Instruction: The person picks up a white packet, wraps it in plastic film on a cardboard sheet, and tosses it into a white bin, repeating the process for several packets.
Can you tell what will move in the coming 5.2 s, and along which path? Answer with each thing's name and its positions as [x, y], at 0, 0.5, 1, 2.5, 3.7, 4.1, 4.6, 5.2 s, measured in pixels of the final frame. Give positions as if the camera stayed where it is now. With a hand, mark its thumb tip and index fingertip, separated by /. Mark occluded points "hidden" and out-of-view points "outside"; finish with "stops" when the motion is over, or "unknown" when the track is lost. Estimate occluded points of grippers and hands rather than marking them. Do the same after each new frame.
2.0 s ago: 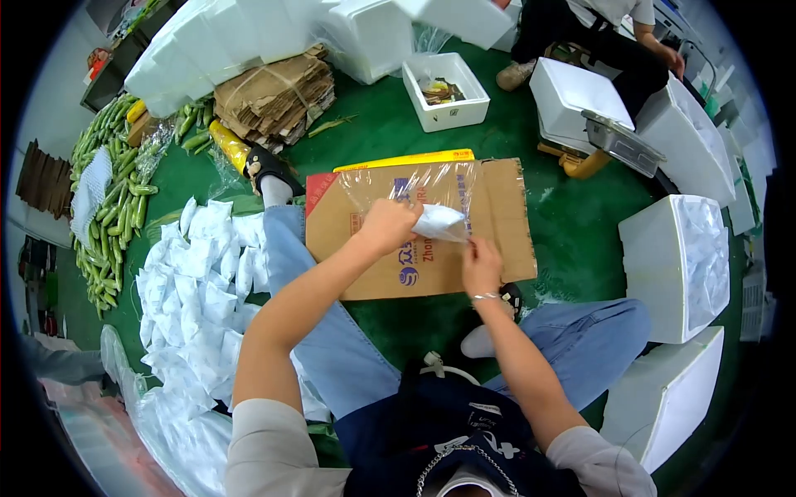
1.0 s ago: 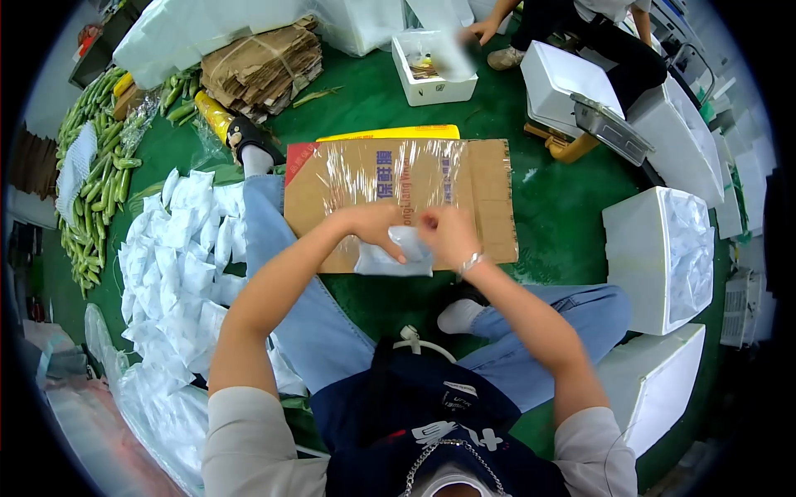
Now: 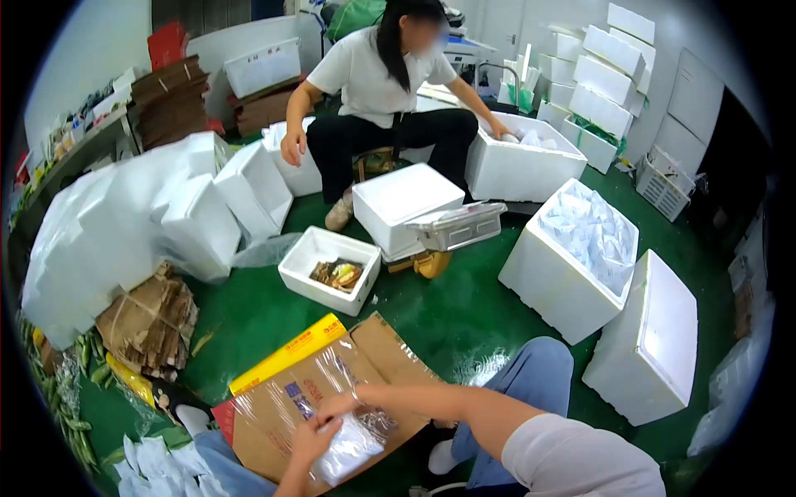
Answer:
white packet: [348, 450] outside outside outside hidden hidden hidden hidden
large empty white foam box: [647, 338] [647, 338] [647, 338] [647, 338] [647, 338] [653, 330] [633, 373] [578, 373]
left hand: [338, 422]/[329, 416] [391, 482]/[416, 478] outside outside/[422, 490] [346, 467]/[340, 461] [352, 482]/[344, 477] [354, 484]/[353, 483] [334, 496]/[335, 496]
right hand: [317, 422]/[315, 428] [385, 495]/[366, 490] [434, 474]/[430, 448] [433, 474]/[424, 460] [621, 240]/[623, 245] [633, 291]/[648, 278] [615, 387]/[628, 380] [570, 344]/[576, 329]

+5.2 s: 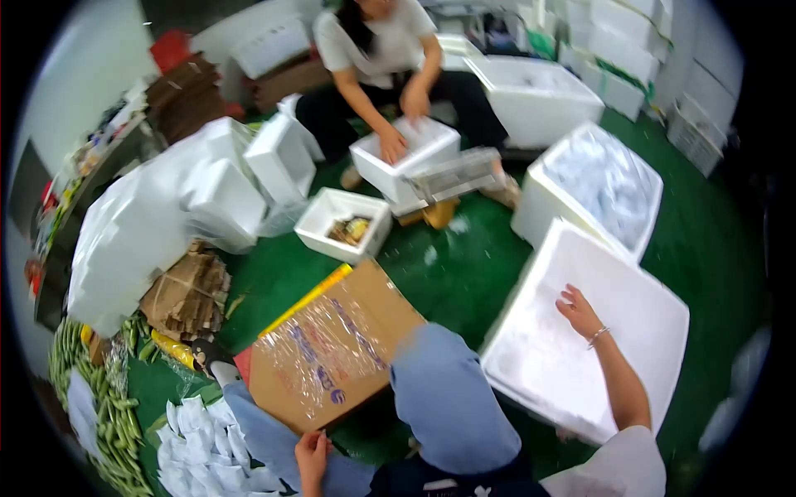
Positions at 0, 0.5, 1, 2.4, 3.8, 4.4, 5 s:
white packet: hidden hidden hidden [250, 454] [318, 350] [316, 390] [330, 372]
large empty white foam box: [585, 333] [592, 348] [585, 340] [592, 328] stops
clear plastic film: [321, 352] [321, 352] [321, 352] [321, 352] [303, 335] [308, 350] [310, 343]
left hand: [323, 434]/[325, 435] [341, 426]/[343, 425] [278, 448]/[273, 443] [251, 464]/[231, 434] [311, 374]/[303, 341] [318, 378]/[312, 381] [331, 385]/[308, 360]
right hand: [564, 300]/[576, 284] [559, 435]/[570, 422] [542, 415]/[561, 397] [292, 481]/[253, 425] [334, 373]/[330, 335] [331, 378]/[324, 364] [335, 381]/[335, 367]

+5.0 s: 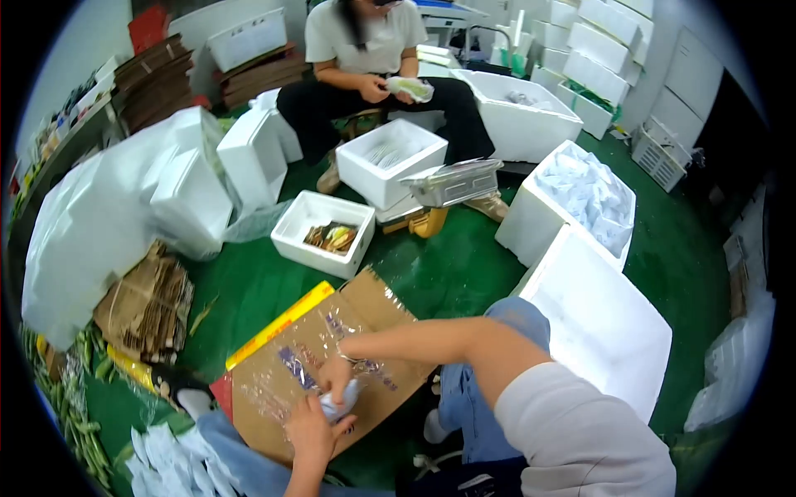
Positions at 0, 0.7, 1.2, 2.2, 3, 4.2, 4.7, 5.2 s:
white packet: [338, 399] [395, 468] outside [440, 460] hidden hidden hidden hidden
white packet: hidden hidden hidden hidden outside [312, 400] [323, 429] [327, 422]
clear plastic film: [305, 367] [319, 391] [320, 369] [324, 373] [324, 373] [310, 369] [304, 386] [318, 380]
left hand: [346, 415]/[314, 388] [394, 450]/[407, 463] outside [423, 451]/[449, 453] outside [316, 442]/[301, 444] [284, 422]/[295, 430] [299, 460]/[311, 479]
right hand: [347, 409]/[338, 392] [327, 429]/[325, 423] [347, 439]/[335, 429] outside [615, 280]/[617, 281] [345, 422]/[323, 378] [362, 431]/[318, 409] [367, 433]/[329, 406]

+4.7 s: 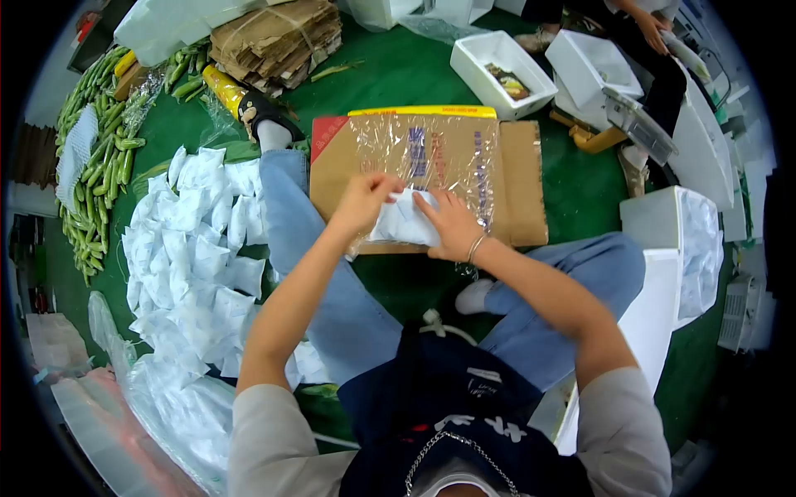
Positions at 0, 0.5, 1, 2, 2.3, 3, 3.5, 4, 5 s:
white packet: [405, 219] [415, 215] [440, 203] [423, 236] [447, 196] [424, 344] [432, 251] [586, 340] hidden
clear plastic film: [423, 168] [442, 169] [425, 159] [428, 170] [421, 156] [426, 179] [415, 175] stops
left hand: [389, 181]/[390, 197] [364, 230]/[358, 258] [418, 229]/[439, 187] [428, 200]/[423, 183] [452, 199]/[429, 176] [440, 310]/[453, 329] [404, 231]/[381, 207] [568, 369]/[568, 356] [352, 222]/[330, 185]
right hand: [436, 246]/[420, 196] [437, 252]/[432, 200] [440, 231]/[460, 198] [453, 267]/[442, 223] [429, 165]/[422, 180] [435, 255]/[427, 249] [425, 296]/[447, 239] [609, 326]/[606, 315] [369, 248]/[387, 156]

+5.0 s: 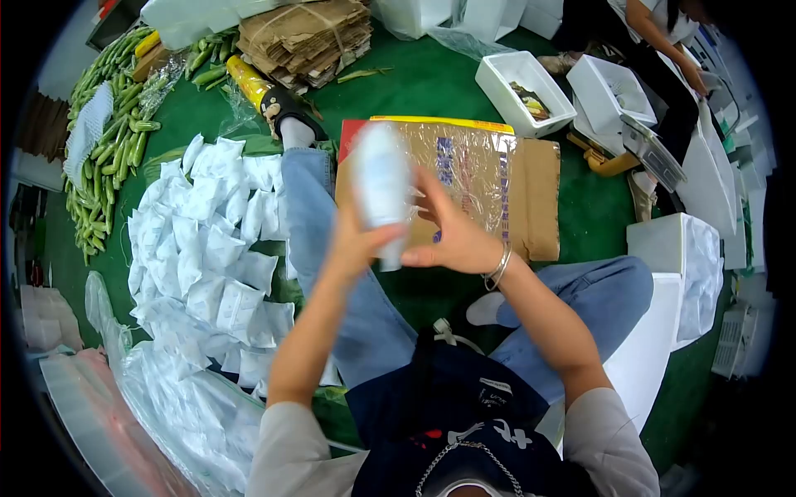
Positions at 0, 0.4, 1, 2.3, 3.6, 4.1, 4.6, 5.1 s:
white packet: [382, 186] [445, 152] [463, 166] [470, 216] [471, 287] [556, 378] hidden hidden
white packet: hidden hidden hidden hidden [237, 313] [237, 313] [237, 313] [246, 295]
clear plastic film: [460, 180] [445, 168] [450, 150] [440, 167] [444, 179] stops
left hand: [390, 224]/[366, 186] [393, 216]/[378, 216] [440, 189]/[460, 151] [464, 225]/[449, 199] [441, 267]/[447, 261] [583, 343]/[574, 350] [282, 277]/[256, 264] [259, 319]/[226, 302]
right hand: [409, 251]/[432, 163] [459, 186]/[470, 134] [454, 196]/[478, 160] [459, 199]/[445, 201] [497, 305]/[520, 272] [588, 376]/[579, 374] [692, 312]/[689, 316] [496, 234]/[505, 225]

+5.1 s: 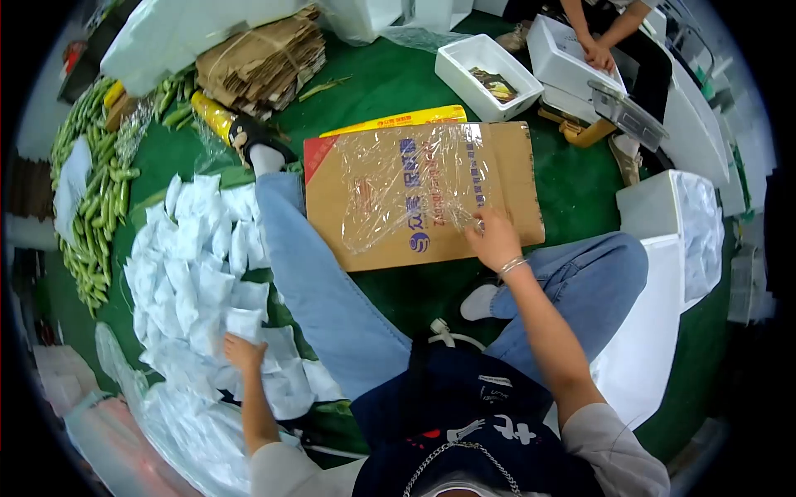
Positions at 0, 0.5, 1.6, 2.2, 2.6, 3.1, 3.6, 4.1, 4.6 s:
white packet: [244, 326] [434, 146] [411, 200] [432, 190] [438, 219] [414, 256] [440, 197] [449, 255] [448, 405]
clear plastic film: [413, 186] [427, 189] [408, 160] [419, 159] [415, 173] [411, 181] [402, 160] [413, 182] [417, 186]
left hand: [260, 346]/[226, 335] [409, 189]/[393, 131] [422, 204]/[417, 195] [407, 216]/[415, 183] [419, 236]/[418, 208] [419, 244]/[410, 243] [439, 215]/[417, 182] [439, 220]/[450, 244] [456, 374]/[446, 392]
right hand: [471, 229]/[479, 218] [484, 245]/[486, 229] [436, 224]/[416, 168] [509, 164]/[509, 162] [483, 195]/[481, 190] [455, 271]/[439, 230] [415, 187]/[411, 196] [404, 195]/[400, 210] [409, 243]/[407, 227]

